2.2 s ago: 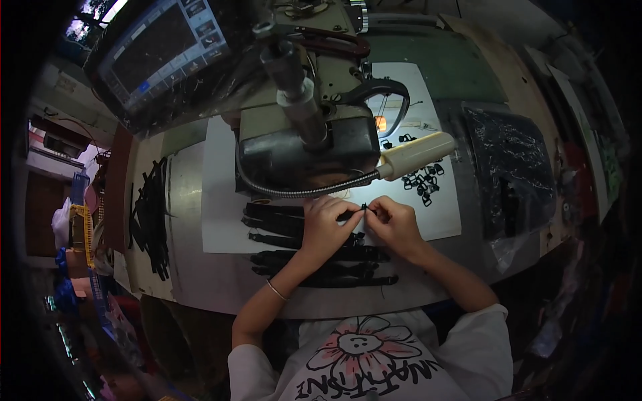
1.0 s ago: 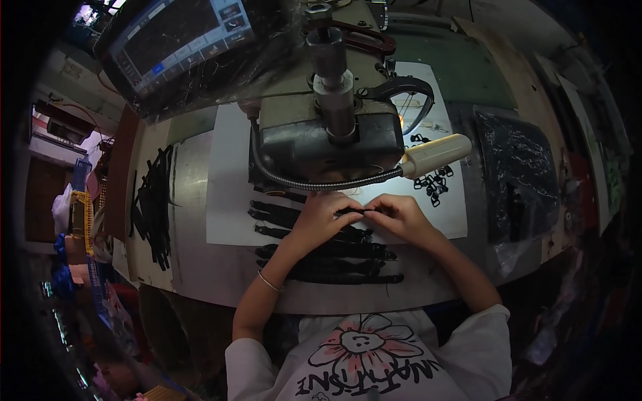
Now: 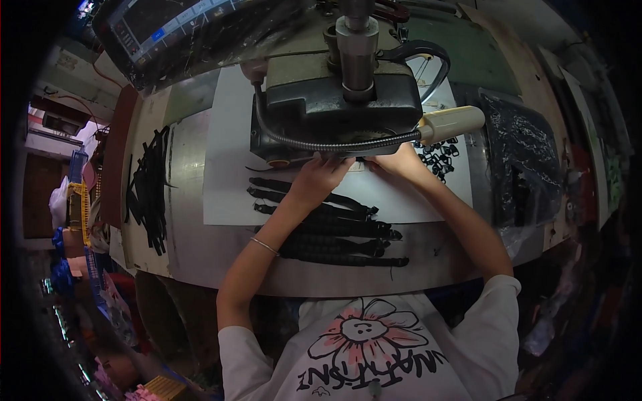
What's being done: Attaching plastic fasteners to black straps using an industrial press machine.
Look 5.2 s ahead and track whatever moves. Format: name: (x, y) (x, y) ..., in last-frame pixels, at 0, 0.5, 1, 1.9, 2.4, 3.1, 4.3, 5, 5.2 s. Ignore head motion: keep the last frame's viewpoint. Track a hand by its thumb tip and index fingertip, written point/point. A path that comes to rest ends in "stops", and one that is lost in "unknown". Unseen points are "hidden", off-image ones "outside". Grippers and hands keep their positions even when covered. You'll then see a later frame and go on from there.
black fabric strap: (309, 161) (309, 162) (314, 159) (311, 159) (310, 159) (291, 196) (330, 176) stops
black plastic fastener: (369, 159) hidden hidden hidden (376, 158) (325, 243) (256, 170) (262, 172) (262, 172)
left hand: (339, 168)/(349, 156) (343, 168)/(349, 159) (334, 181)/(357, 168) (326, 181)/(355, 161) (330, 187)/(355, 168) (325, 228)/(342, 238) (271, 167)/(260, 162) (377, 175)/(377, 194) (376, 183)/(370, 191)
right hand: (363, 157)/(372, 156) (369, 162)/(369, 155) (371, 163)/(375, 158) (371, 157)/(374, 152) (378, 164)/(380, 154) (311, 180)/(316, 176) (391, 135)/(395, 126) (396, 179)/(388, 170) (396, 180)/(387, 173)

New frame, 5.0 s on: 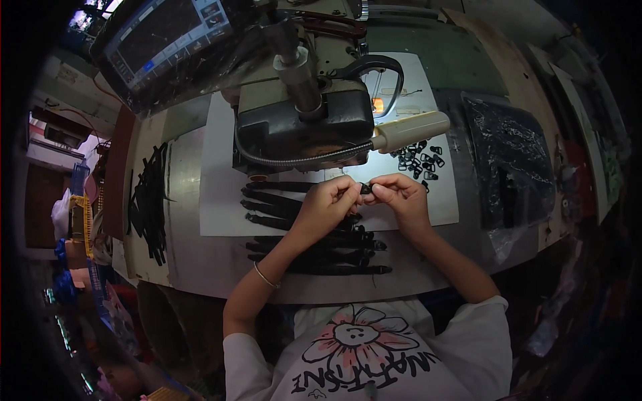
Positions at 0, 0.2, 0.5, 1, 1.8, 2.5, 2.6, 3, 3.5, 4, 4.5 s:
black fabric strap: (299, 186) (299, 186) (299, 186) (306, 188) (302, 191) (299, 194) (300, 196) (298, 195) (298, 193) (292, 191) (283, 192)
black plastic fastener: (365, 188) (366, 192) (364, 207) (380, 192) (368, 191) (363, 191) (366, 190) (364, 189) (364, 186) (366, 187) (361, 203)
left hand: (358, 185)/(359, 203) (357, 192)/(352, 200) (360, 209)/(354, 216) (366, 194)/(357, 191) (362, 198)/(357, 194) (358, 195)/(354, 194) (360, 200)/(356, 198) (358, 196)/(352, 193) (361, 191)/(354, 189) (356, 194)/(349, 190) (346, 205)/(348, 193)
right hand: (377, 188)/(369, 180) (376, 189)/(368, 183) (370, 211)/(365, 207) (383, 199)/(388, 194) (371, 199)/(377, 196) (367, 201)/(374, 202) (368, 198)/(375, 198) (368, 199)/(372, 197) (367, 197)/(371, 192) (370, 194)/(371, 188) (364, 203)/(357, 198)

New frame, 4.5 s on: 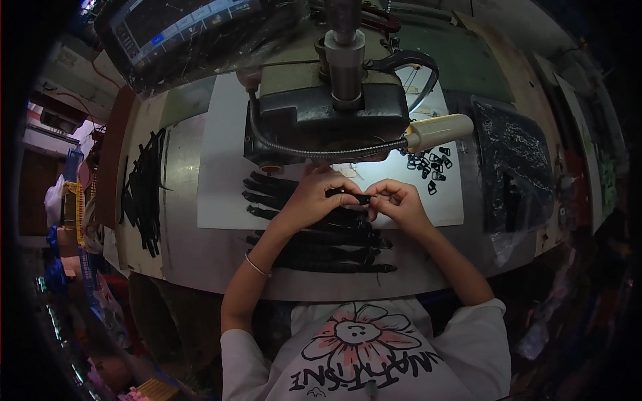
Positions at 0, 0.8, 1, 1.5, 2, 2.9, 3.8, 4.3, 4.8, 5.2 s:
black fabric strap: (297, 185) (293, 167) (291, 168) (292, 170) (299, 169) hidden (324, 178) (328, 187) (314, 200) (310, 200)
black plastic fastener: hidden (245, 174) (244, 175) (243, 175) (245, 174) hidden hidden hidden (251, 198) (246, 203)
black plastic fastener: (369, 199) (359, 166) (358, 167) hidden hidden hidden (366, 174) (371, 193) (367, 204) (369, 206)
left hand: (354, 202)/(356, 190) (328, 172)/(335, 159) (326, 170)/(335, 156) (332, 180)/(344, 165) (330, 194)/(351, 171) (330, 195)/(353, 170) (328, 184)/(325, 176) (340, 195)/(341, 182) (268, 197)/(262, 184) (166, 175)/(143, 182)
right hand: (372, 200)/(365, 195) (357, 160)/(365, 160) (357, 163)/(364, 161) (362, 166)/(363, 154) (362, 166)/(365, 164) (366, 167)/(368, 162) (368, 171)/(368, 173) (372, 198)/(370, 191) (383, 202)/(380, 196) (387, 196)/(385, 190)

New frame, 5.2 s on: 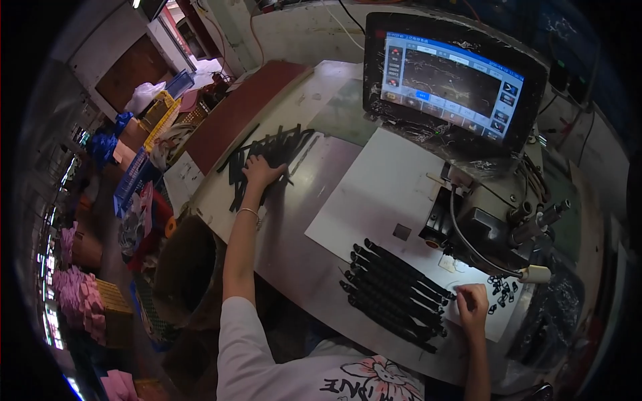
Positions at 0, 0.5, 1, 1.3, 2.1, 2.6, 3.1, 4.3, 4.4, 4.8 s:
bundle of black straps: (267, 158) hidden hidden hidden (343, 165) (306, 188) (328, 189) (354, 190) stops
black fabric strap: hidden hidden hidden hidden (362, 194) (339, 207) (374, 214) (423, 257) (415, 252) (410, 249)
black fabric strap: hidden hidden hidden hidden hidden hidden (367, 222) (360, 216) (378, 237) (366, 231)
left hand: (285, 168)/(259, 157) (277, 162)/(286, 148) (390, 136)/(396, 126) (394, 135)/(400, 127) (345, 176)/(350, 156) (297, 200)/(297, 185) (333, 194)/(336, 181) (403, 246)/(407, 235) (379, 236)/(382, 227) (363, 235)/(368, 228)
right hand: (459, 295)/(461, 290) (446, 287)/(447, 283) (446, 283)/(448, 283) (443, 282)/(444, 283) (458, 289)/(457, 288) (358, 206)/(353, 196) (387, 227)/(391, 224) (450, 282)/(452, 274) (447, 285)/(448, 276) (439, 294)/(439, 288)

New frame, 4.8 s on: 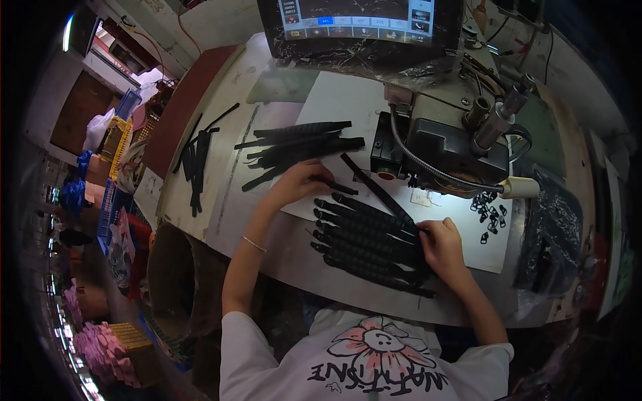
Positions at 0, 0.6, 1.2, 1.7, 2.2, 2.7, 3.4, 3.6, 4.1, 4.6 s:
black fabric strap: (379, 191) (373, 187) (378, 191) (375, 197) (392, 207) (374, 202) (382, 204) (382, 204) (374, 202) (369, 202)
black fabric strap: (326, 183) (292, 169) stops
black plastic fastener: (483, 238) (483, 238) (483, 238) (483, 238) (483, 238) (476, 237) (432, 239) (428, 245) (440, 217) (435, 214)
left hand: (326, 188)/(330, 180) (390, 213)/(392, 202) (300, 164)/(298, 161) (334, 185)/(331, 175) (397, 207)/(396, 193) (426, 226)/(427, 219) (428, 245)/(421, 242) (421, 249)/(413, 244) (424, 218)/(421, 212) (425, 216)/(422, 211)
right hand: (423, 234)/(421, 227) (427, 218)/(427, 223) (433, 220)/(433, 220) (430, 220)/(431, 221) (428, 221)/(430, 214) (479, 235)/(480, 229) (436, 246)/(433, 243) (431, 253)/(430, 252) (441, 223)/(443, 222) (434, 221)/(442, 221)

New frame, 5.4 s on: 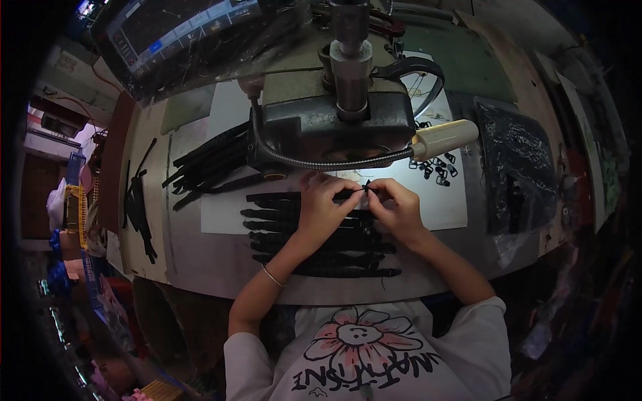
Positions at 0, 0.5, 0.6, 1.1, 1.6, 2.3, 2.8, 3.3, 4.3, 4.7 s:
black fabric strap: (294, 197) (293, 195) (294, 194) (295, 174) stops
black plastic fastener: (366, 187) (363, 201) (362, 201) (364, 169) (360, 166) (357, 165) hidden hidden hidden hidden
left hand: (359, 196)/(355, 189) (356, 206)/(350, 196) (355, 207)/(350, 196) (334, 177)/(343, 165) (334, 174)/(343, 161) (336, 175)/(347, 163) (338, 180)/(349, 167) (332, 180)/(347, 165) (334, 191)/(350, 172) (333, 179)/(346, 167)
right hand: (369, 196)/(372, 188) (365, 202)/(363, 197) (365, 202)/(364, 198) (362, 166)/(373, 165) (361, 162)/(364, 161) (359, 163)/(365, 157) (362, 166)/(373, 153) (365, 172)/(362, 164) (367, 171)/(375, 166) (366, 168)/(369, 157)

